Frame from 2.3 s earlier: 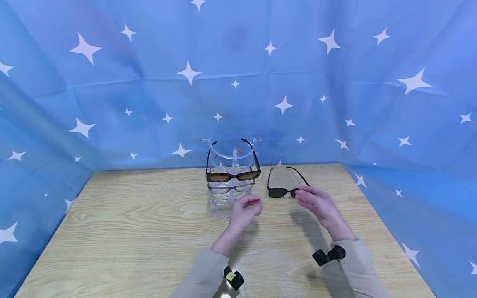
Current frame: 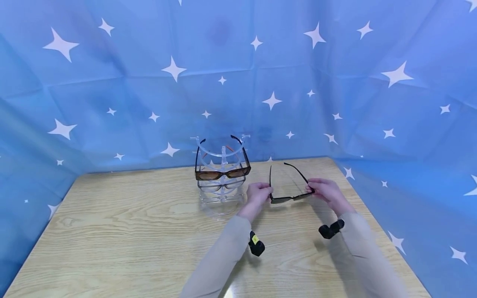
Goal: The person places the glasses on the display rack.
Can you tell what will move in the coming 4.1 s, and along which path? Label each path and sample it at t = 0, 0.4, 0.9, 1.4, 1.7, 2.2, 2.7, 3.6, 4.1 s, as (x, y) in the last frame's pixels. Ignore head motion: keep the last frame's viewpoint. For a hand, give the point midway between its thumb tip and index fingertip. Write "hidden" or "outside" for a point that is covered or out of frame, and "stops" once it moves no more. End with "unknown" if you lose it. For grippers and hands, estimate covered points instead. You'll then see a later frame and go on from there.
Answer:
black sunglasses with dark lenses: (291, 197) (297, 212) (298, 229) (292, 238) (287, 236) (274, 224) (257, 204) (227, 166) (225, 159)
left hand: (278, 187) (281, 198) (280, 209) (272, 217) (264, 214) (249, 203) (231, 185) (203, 148) (199, 146)
right hand: (315, 182) (321, 196) (324, 215) (323, 220) (318, 215) (306, 199) (287, 179) (257, 144) (254, 138)

